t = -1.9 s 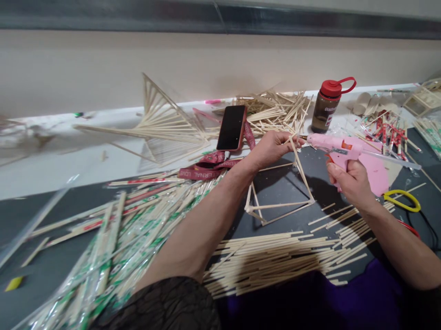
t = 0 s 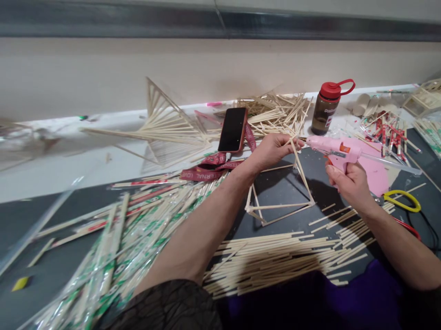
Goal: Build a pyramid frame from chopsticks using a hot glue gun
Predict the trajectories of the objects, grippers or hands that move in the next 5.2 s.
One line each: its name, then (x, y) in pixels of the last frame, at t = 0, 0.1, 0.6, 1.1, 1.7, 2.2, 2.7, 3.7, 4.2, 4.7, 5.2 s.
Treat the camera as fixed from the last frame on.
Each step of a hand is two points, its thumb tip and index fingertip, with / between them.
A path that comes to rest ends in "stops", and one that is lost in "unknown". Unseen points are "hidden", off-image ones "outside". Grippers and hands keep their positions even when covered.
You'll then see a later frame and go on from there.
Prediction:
pink hot glue gun: (339, 152) (340, 152) (339, 152) (338, 152) (339, 152) (339, 153) (339, 153) (340, 153) (387, 145) (401, 166) (394, 167)
right hand: (326, 167)/(328, 175) (326, 167)/(328, 175) (326, 168)/(327, 175) (325, 168)/(329, 178) (326, 167)/(332, 180) (325, 168)/(331, 184) (324, 169)/(331, 185) (325, 167)/(331, 183) (374, 155)/(373, 160) (388, 168)/(396, 174) (295, 159)/(296, 160)

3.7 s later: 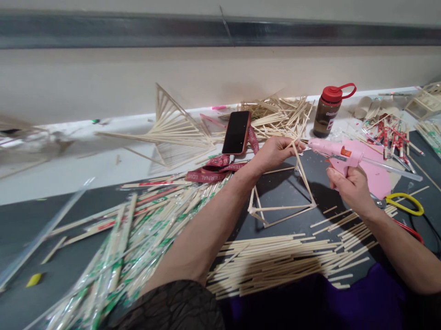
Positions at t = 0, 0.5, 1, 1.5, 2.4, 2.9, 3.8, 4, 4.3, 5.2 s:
pink hot glue gun: (341, 156) (387, 148) (403, 168) (394, 171) stops
left hand: (302, 152)/(301, 156) (304, 150)/(301, 153) (303, 151)/(300, 154) (306, 153)/(302, 157) (298, 153)/(301, 154) (297, 152)/(302, 153) (297, 156)/(302, 150) (296, 149)/(296, 138) (306, 145)/(299, 139) (304, 142)/(299, 141)
right hand: (326, 170)/(333, 186) (375, 158)/(374, 162) (391, 171)/(399, 177) (297, 161)/(298, 163) (300, 156)/(302, 162) stops

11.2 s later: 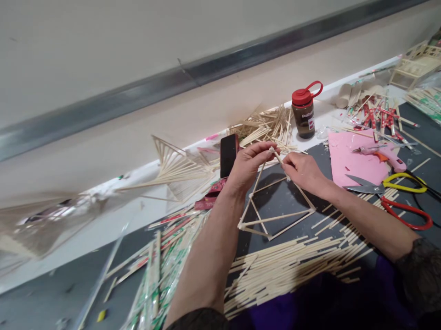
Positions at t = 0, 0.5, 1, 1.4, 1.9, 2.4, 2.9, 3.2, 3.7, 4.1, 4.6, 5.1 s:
right hand: (284, 165)/(285, 171) (282, 165)/(284, 171) (283, 166)/(283, 171) (283, 163)/(285, 167) (275, 154)/(272, 151) (271, 153)/(274, 155) (275, 152)/(275, 154) (276, 151)/(276, 154) (275, 151)/(276, 153) (275, 149)/(273, 150) (329, 109)/(333, 114) (340, 115)/(339, 122)

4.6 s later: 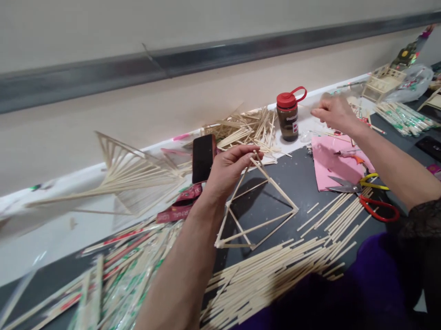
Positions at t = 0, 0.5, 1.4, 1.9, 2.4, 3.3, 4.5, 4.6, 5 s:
pink hot glue gun: (361, 157) (361, 157) (369, 146) (367, 126) (359, 127) (347, 124) (401, 110) (404, 109) (389, 123)
left hand: (261, 155)/(258, 149) (264, 159)/(258, 150) (267, 157)/(261, 149) (267, 156)/(260, 150) (265, 158)/(259, 150) (270, 131)/(271, 111) (321, 117)/(326, 112) (321, 113)/(325, 108) (244, 109)/(242, 117)
right hand: (312, 115)/(315, 120) (322, 121)/(321, 128) (368, 157)/(372, 155) (361, 139)/(365, 141) (353, 140)/(358, 142) (341, 142)/(342, 144) (381, 128)/(383, 132) (380, 129)/(382, 132) (365, 138)/(359, 137)

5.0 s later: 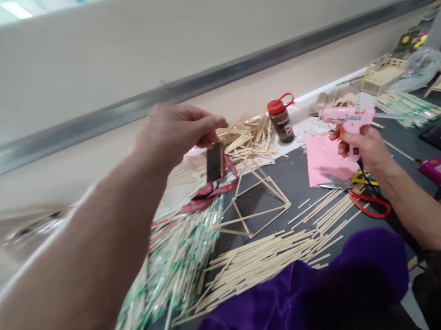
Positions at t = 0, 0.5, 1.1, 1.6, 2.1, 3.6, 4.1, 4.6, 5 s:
pink hot glue gun: (351, 121) (283, 152) (281, 155) (282, 155) (281, 156) (283, 159) stops
left hand: (224, 122)/(226, 128) (239, 168)/(240, 156) (253, 163)/(253, 161) (253, 162)/(256, 161) (253, 162)/(254, 167) unknown
right hand: (337, 137)/(335, 136) (272, 165)/(276, 169) (273, 168)/(277, 175) (273, 169)/(278, 176) (274, 171)/(285, 184) (274, 172)/(289, 185) stops

